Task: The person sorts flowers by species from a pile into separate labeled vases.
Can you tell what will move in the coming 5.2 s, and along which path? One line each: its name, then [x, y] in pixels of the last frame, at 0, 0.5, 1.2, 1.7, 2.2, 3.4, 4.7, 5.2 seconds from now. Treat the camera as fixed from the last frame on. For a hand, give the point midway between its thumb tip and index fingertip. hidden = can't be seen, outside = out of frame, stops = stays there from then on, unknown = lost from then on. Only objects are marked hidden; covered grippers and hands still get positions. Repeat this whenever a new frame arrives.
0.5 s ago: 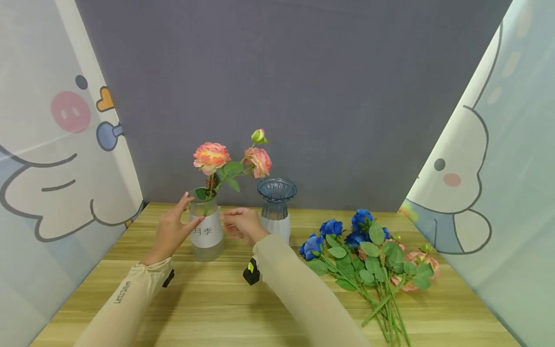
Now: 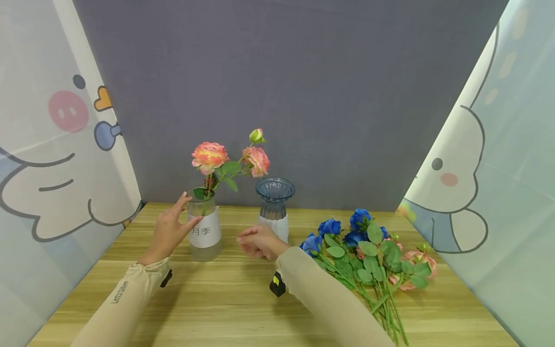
blue rose stem: [371, 245] [371, 245] [371, 245] [371, 245] [371, 245] [372, 247] [413, 225] [434, 235]
left hand: [189, 212] [190, 211] [189, 210] [207, 220] [245, 212] [261, 209] stops
right hand: [234, 242] [266, 261] [333, 266] [383, 261] [390, 269] [385, 284] [407, 251] [414, 244]

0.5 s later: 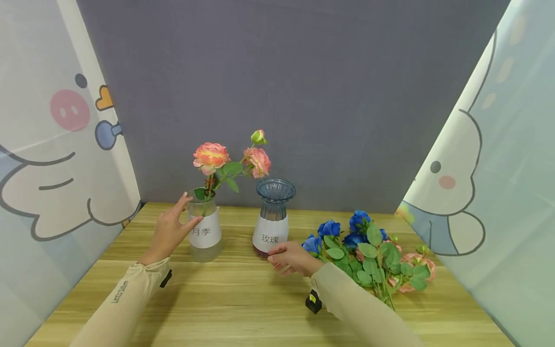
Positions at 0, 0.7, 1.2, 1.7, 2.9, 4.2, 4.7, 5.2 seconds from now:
blue rose stem: [370, 247] [370, 247] [370, 247] [370, 247] [372, 248] [413, 227] [433, 237] [429, 234]
left hand: [190, 212] [189, 210] [208, 220] [245, 213] [262, 210] stops
right hand: [266, 262] [333, 268] [383, 263] [389, 271] [385, 285] [407, 253] [413, 246] [409, 238]

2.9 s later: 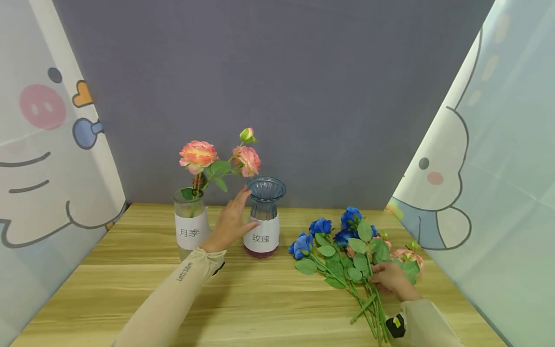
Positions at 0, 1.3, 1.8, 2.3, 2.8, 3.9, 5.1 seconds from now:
blue rose stem: [362, 246] [402, 224] [423, 233] [418, 230] [395, 214] [373, 163] [343, 141]
right hand: [375, 281] [396, 249] [403, 242] [399, 234] [371, 215] [341, 168] [310, 155]

